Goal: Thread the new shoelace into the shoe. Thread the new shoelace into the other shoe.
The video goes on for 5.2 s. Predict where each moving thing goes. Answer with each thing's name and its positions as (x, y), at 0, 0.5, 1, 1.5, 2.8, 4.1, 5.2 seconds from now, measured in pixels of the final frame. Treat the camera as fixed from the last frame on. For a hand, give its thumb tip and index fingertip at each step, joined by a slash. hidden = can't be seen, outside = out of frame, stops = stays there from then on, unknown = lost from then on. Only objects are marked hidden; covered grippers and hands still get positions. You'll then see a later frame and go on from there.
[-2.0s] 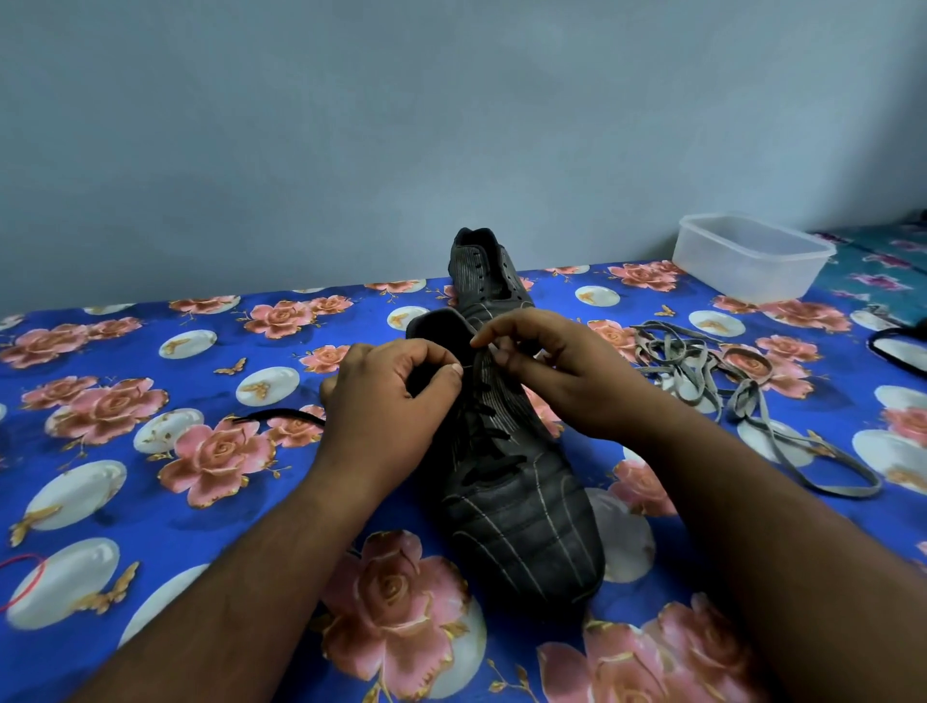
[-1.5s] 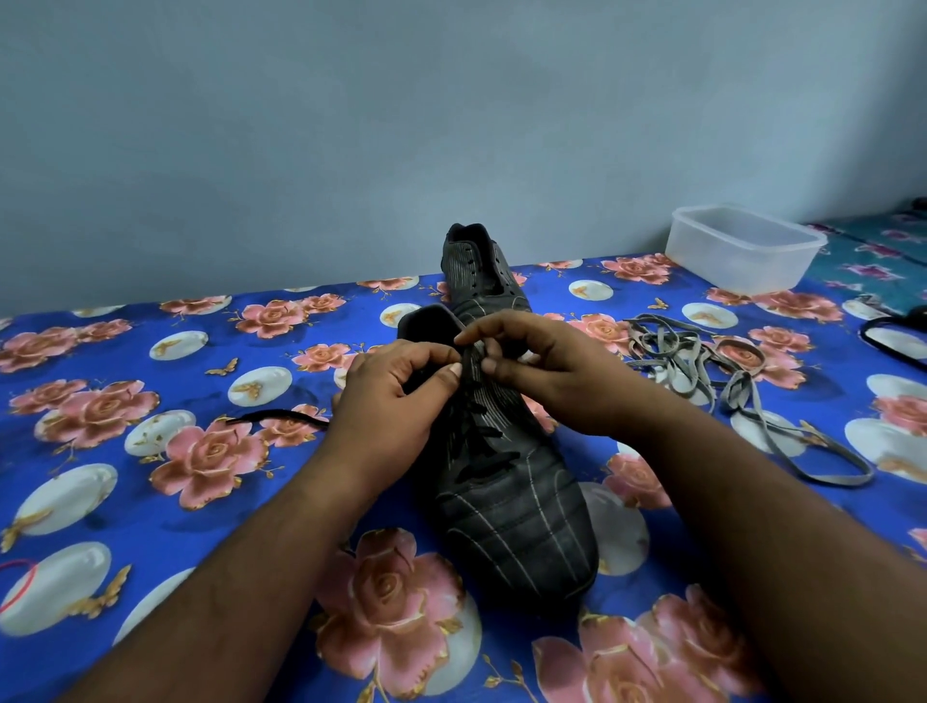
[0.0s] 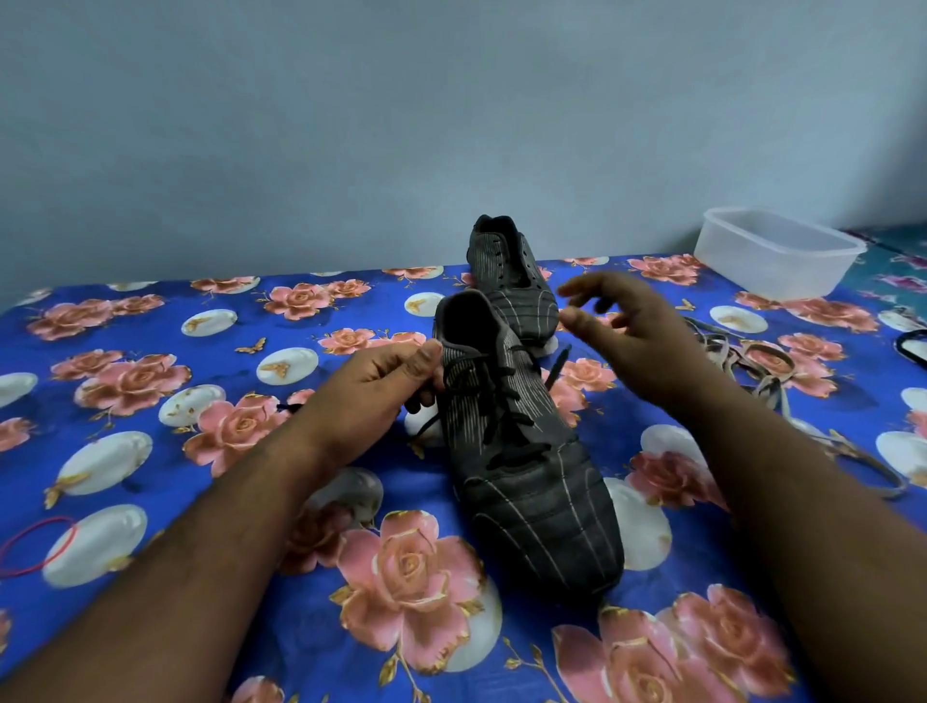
black striped shoe: (519, 446) (520, 447) (520, 447) (520, 447) (523, 449) (505, 422) (519, 479)
black shoelace: (500, 394) (502, 393) (500, 391) (502, 393) (506, 399) (489, 380) (552, 492)
left hand: (434, 347)/(446, 390) (458, 391)/(449, 401) (429, 380)/(421, 392) (458, 378)/(447, 395) (488, 410)/(447, 378) (423, 351)/(416, 375) outside/(569, 691)
right hand: (562, 316)/(562, 302) (551, 329)/(554, 331) (568, 315)/(569, 320) (525, 354)/(528, 349) (520, 349)/(528, 343) (541, 329)/(552, 338) (605, 670)/(592, 698)

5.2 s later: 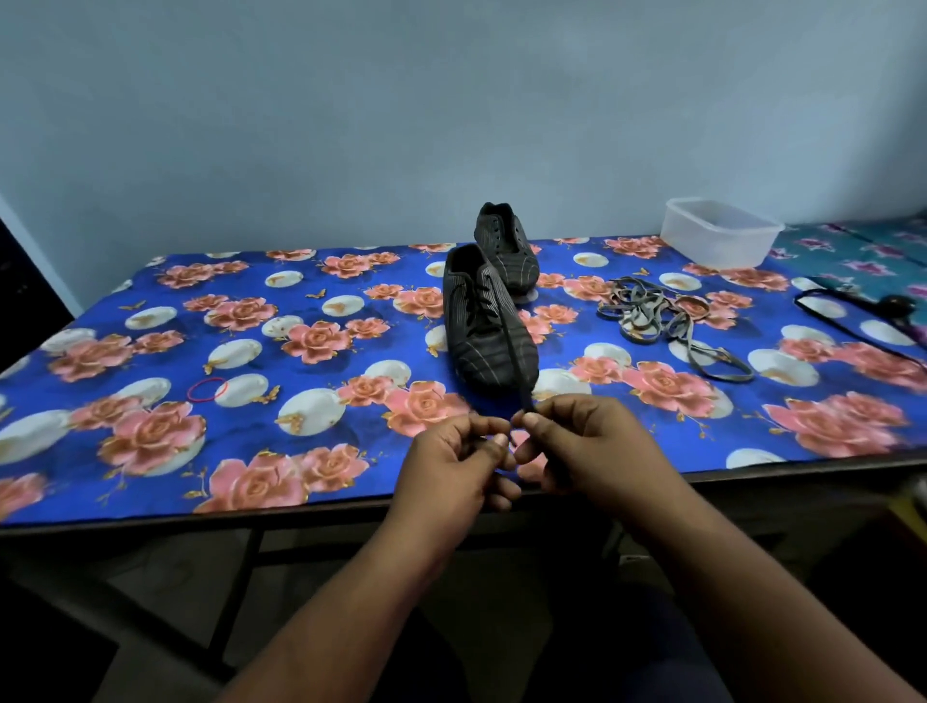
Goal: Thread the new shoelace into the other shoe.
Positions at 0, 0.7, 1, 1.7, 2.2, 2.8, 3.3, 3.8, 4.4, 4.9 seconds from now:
black striped shoe: (485, 325) (483, 324) (472, 320) (175, 359) (176, 356) (175, 366) stops
black striped shoe: (505, 248) (505, 248) (505, 248) (505, 248) (505, 248) (505, 248) (505, 248) (506, 252) (491, 276) (499, 330)
black shoelace: (500, 326) (480, 305) (468, 302) (155, 337) (153, 338) (163, 335) stops
left hand: (496, 441)/(509, 433) (478, 369)/(435, 367) (490, 362)/(469, 361) (170, 408)/(169, 403) (196, 408)/(95, 374) (391, 346)/(348, 307) (489, 299)/(455, 272) (519, 266)/(501, 263) (495, 299)/(486, 293) (509, 382)/(481, 346)
right hand: (525, 417)/(519, 432) (522, 353)/(534, 338) (496, 358)/(497, 348) (176, 400)/(204, 375) (200, 398)/(236, 363) (412, 352)/(431, 334) (506, 292)/(523, 282) (526, 276)/(525, 270) (503, 301)/(508, 307) (522, 368)/(525, 358)

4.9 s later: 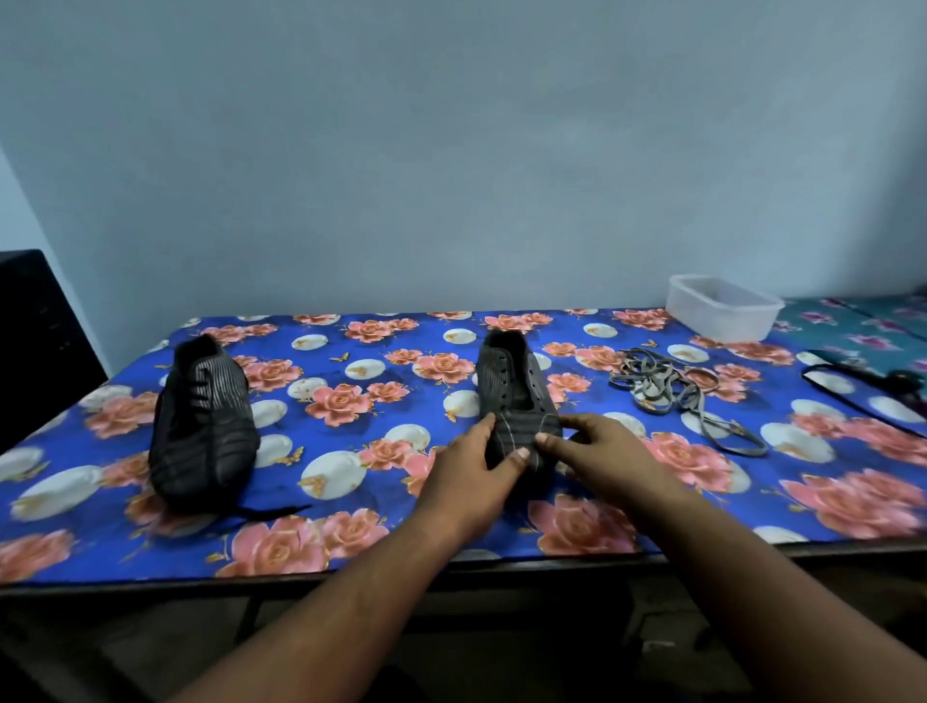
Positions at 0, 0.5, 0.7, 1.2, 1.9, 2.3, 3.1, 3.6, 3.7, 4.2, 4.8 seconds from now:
black shoelace: (855, 391) (855, 391) (855, 391) (855, 391) (926, 433) (842, 416) (879, 403) (802, 427) (784, 439) (753, 450) (739, 459)
left hand: (528, 450)/(499, 413) (562, 463)/(534, 405) (647, 479)/(630, 429) (778, 504)/(745, 454) (777, 502)/(745, 463) (775, 503)/(739, 465) (735, 454)/(759, 482) (545, 471)/(569, 461) (551, 482)/(571, 448) (488, 466)/(495, 469) (506, 473)/(509, 477)
right hand: (539, 436)/(542, 426) (584, 448)/(591, 430) (659, 458)/(657, 442) (880, 482)/(874, 466) (910, 478)/(875, 467) (820, 443)/(797, 428) (777, 400)/(761, 406) (646, 477)/(661, 477) (586, 482)/(582, 455) (547, 484)/(550, 503) (518, 488)/(523, 509)

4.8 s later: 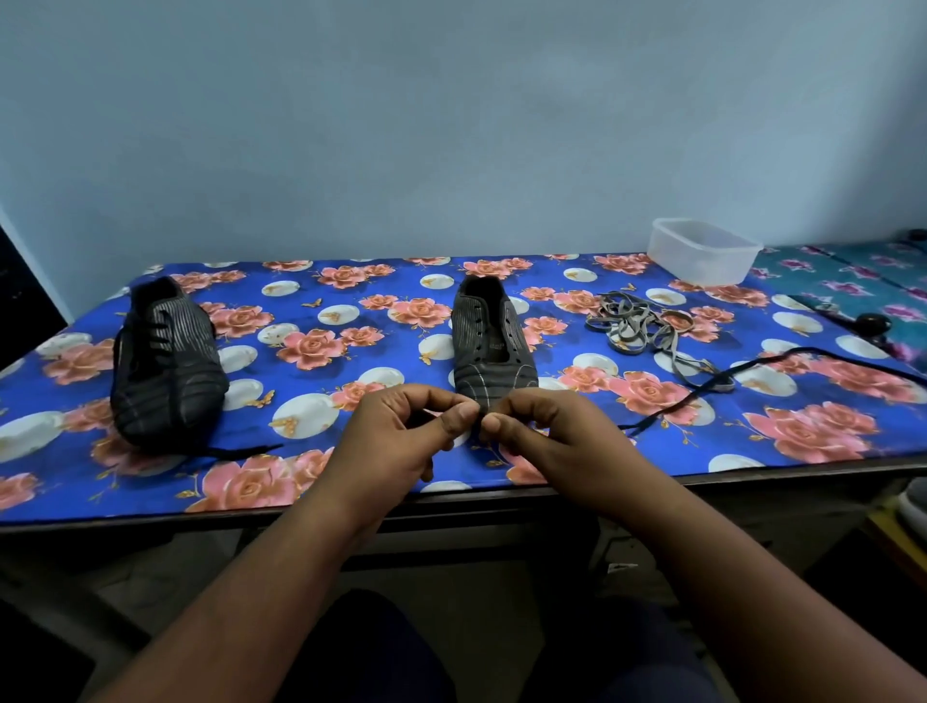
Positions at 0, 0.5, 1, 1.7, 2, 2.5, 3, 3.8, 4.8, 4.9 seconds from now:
black shoelace: (702, 387) (680, 402) (661, 407) (657, 438) (653, 443) (495, 438) (508, 441) (484, 421) (481, 448) (479, 446)
left hand: (472, 405)/(476, 410) (410, 406)/(412, 406) (484, 434)/(481, 439) (490, 435)/(497, 428) (469, 430)/(469, 436) (460, 420)/(465, 404) (437, 413)/(430, 423) (429, 383)/(417, 400) (476, 427)/(461, 429) (470, 426)/(467, 421)
right hand: (485, 420)/(490, 440) (532, 421)/(536, 441) (507, 435)/(514, 454) (508, 437)/(515, 454) (517, 439)/(526, 457) (523, 439)/(532, 460) (534, 446)/(538, 468) (510, 428)/(516, 458) (473, 453)/(470, 462) (474, 455)/(479, 467)

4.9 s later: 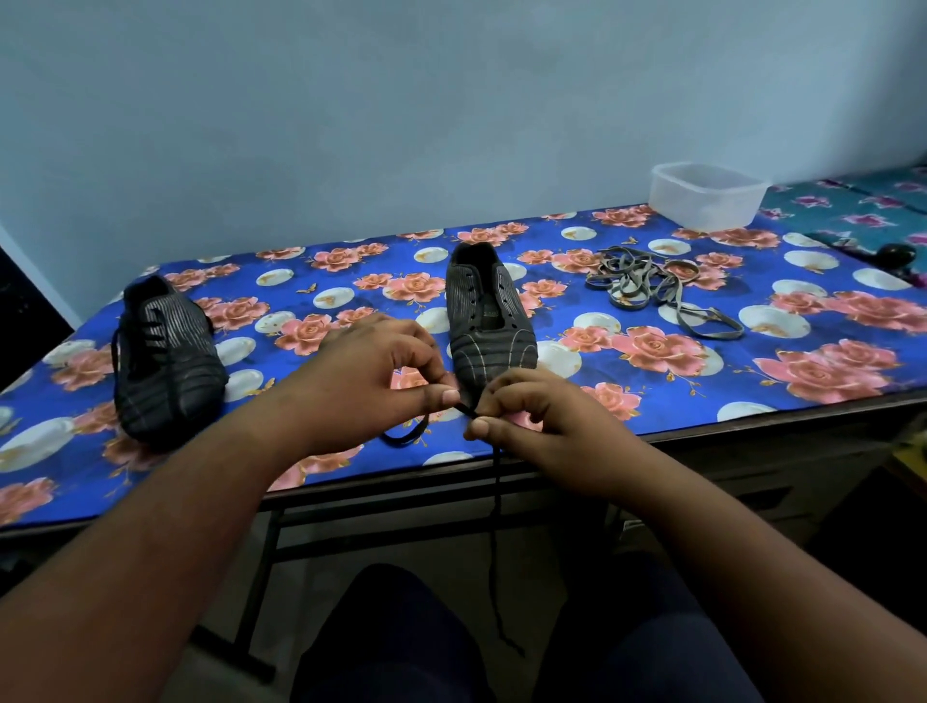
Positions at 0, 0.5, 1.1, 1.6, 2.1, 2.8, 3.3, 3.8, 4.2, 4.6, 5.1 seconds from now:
black striped shoe: (490, 319) (490, 319) (490, 319) (490, 319) (490, 319) (490, 319) (490, 319) (490, 319) (487, 318) (463, 281) (465, 277)
black shoelace: (469, 413) (460, 399) (483, 402) (438, 385) (501, 408) (417, 408) (510, 393) (416, 390) (408, 418) (414, 406) (429, 400)
left hand: (460, 394)/(458, 390) (412, 358)/(389, 371) (484, 394)/(483, 414) (373, 364)/(364, 375) (495, 401)/(491, 406) (402, 377)/(399, 377) (476, 376)/(473, 387) (413, 351)/(403, 370) (471, 312)/(442, 295) (449, 284)/(435, 275) (450, 276)/(464, 269)
right hand: (469, 424)/(477, 435) (506, 412)/(520, 441) (483, 392)/(492, 413) (537, 393)/(550, 421) (503, 400)/(510, 415) (535, 406)/(546, 427) (532, 389)/(543, 412) (599, 333)/(599, 347) (512, 305)/(518, 319) (482, 259)/(492, 266) (495, 248)/(496, 249)

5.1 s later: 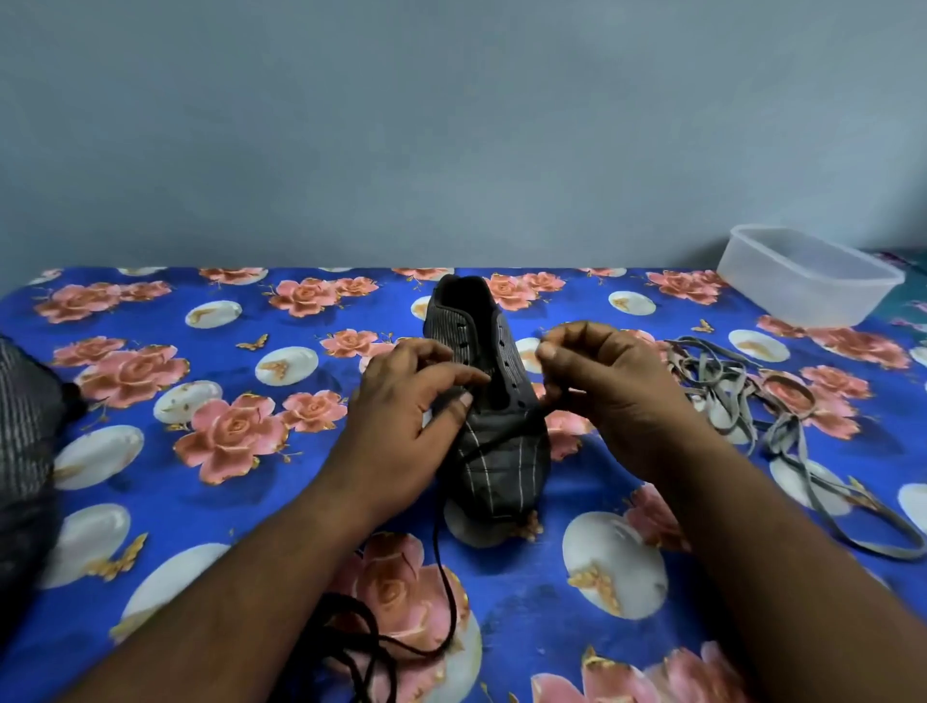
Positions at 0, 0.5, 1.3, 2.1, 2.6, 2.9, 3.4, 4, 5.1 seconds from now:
black shoelace: (406, 616) (400, 617) (403, 626) (410, 623) (405, 630) (407, 624) (371, 618) (368, 602) (441, 391)
left hand: (466, 391)/(487, 373) (472, 389)/(491, 381) (500, 390)/(506, 408) (496, 411)/(491, 363) (496, 408)/(490, 368) (496, 408)/(489, 370) (492, 414)/(485, 373) (445, 417)/(435, 432) (388, 339)/(423, 341)
right hand: (543, 356)/(543, 353) (534, 386)/(534, 391) (527, 413)/(523, 407) (549, 337)/(544, 341) (562, 348)/(579, 308) (537, 378)/(543, 389) (582, 339)/(588, 321) (474, 448)/(476, 428) (533, 358)/(522, 386)

